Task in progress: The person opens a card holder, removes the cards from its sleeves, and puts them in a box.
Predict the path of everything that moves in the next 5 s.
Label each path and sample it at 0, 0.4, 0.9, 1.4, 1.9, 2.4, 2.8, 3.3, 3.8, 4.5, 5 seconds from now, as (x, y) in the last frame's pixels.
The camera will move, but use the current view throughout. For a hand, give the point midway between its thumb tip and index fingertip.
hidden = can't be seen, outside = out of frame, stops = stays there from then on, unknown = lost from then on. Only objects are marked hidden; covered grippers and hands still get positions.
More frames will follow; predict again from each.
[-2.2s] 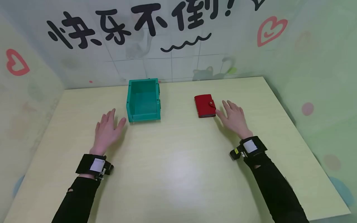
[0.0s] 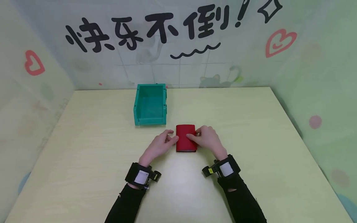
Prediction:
red card holder: (186, 138) (181, 142) (182, 144) (183, 145) (182, 144) (183, 143) (184, 144) (186, 145) (186, 148) (183, 149) (183, 148)

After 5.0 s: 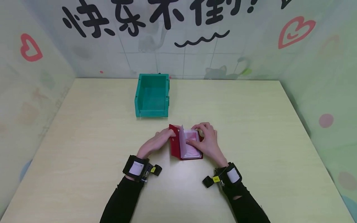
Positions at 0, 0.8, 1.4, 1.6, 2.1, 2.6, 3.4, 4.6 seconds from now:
red VIP card: hidden (188, 144) (188, 144) (186, 144) (186, 144) (186, 144) (186, 144) (169, 145)

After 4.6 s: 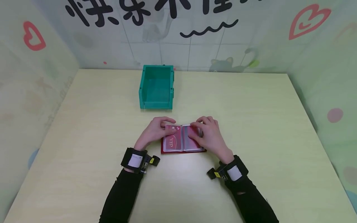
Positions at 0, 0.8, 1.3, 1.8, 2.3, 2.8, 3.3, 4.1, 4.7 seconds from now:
teal plastic box: (157, 87) (157, 87) (157, 87) (157, 87) (157, 87) (157, 87) (157, 87) (179, 89) (190, 93)
red VIP card: (173, 138) (172, 139) (174, 139) (174, 138) (177, 138) (182, 138) (189, 133) (192, 123) (190, 96)
left hand: (174, 126) (165, 134) (165, 132) (164, 132) (164, 132) (165, 133) (155, 114) (164, 98) (174, 103)
right hand: (186, 130) (176, 134) (178, 131) (179, 132) (183, 131) (185, 132) (192, 126) (196, 117) (189, 94)

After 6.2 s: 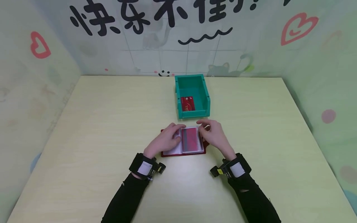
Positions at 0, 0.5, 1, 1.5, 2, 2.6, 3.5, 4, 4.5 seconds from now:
red VIP card: (190, 139) (190, 140) (188, 139) (174, 140) (172, 141) (173, 142) (183, 141) (190, 137) (190, 101)
left hand: (180, 131) (181, 130) (180, 130) (176, 128) (167, 134) (164, 138) stops
right hand: (193, 126) (193, 127) (193, 125) (188, 130) (179, 137) (176, 138) (186, 136) (191, 126) (191, 97)

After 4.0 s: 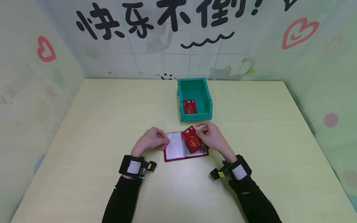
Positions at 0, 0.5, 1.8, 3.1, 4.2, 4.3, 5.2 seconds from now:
red VIP card: (192, 139) (193, 104) (183, 109) stops
red VIP card: (193, 143) (193, 143) (193, 143) (193, 144) (192, 143) (192, 143) (178, 143)
left hand: (167, 141) (166, 141) (167, 142) (186, 138) (185, 134) (185, 132) (175, 137)
right hand: (193, 128) (193, 99) (183, 109) (194, 133) (197, 131) (198, 132) (192, 132)

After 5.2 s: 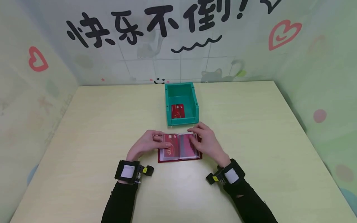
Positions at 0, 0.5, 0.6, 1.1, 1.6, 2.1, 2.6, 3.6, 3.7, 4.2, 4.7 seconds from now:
red VIP card: (171, 146) (171, 147) (171, 147) (172, 147) (173, 147) (179, 147) (187, 137) (177, 111) stops
left hand: (168, 139) (165, 145) (165, 146) (164, 145) (164, 145) (165, 145) (165, 146) (165, 146) (165, 146) (165, 146) (166, 138)
right hand: (185, 134) (176, 141) (175, 141) (175, 141) (175, 144) (181, 142) (187, 130) (177, 109) (177, 111) (176, 112) (182, 130)

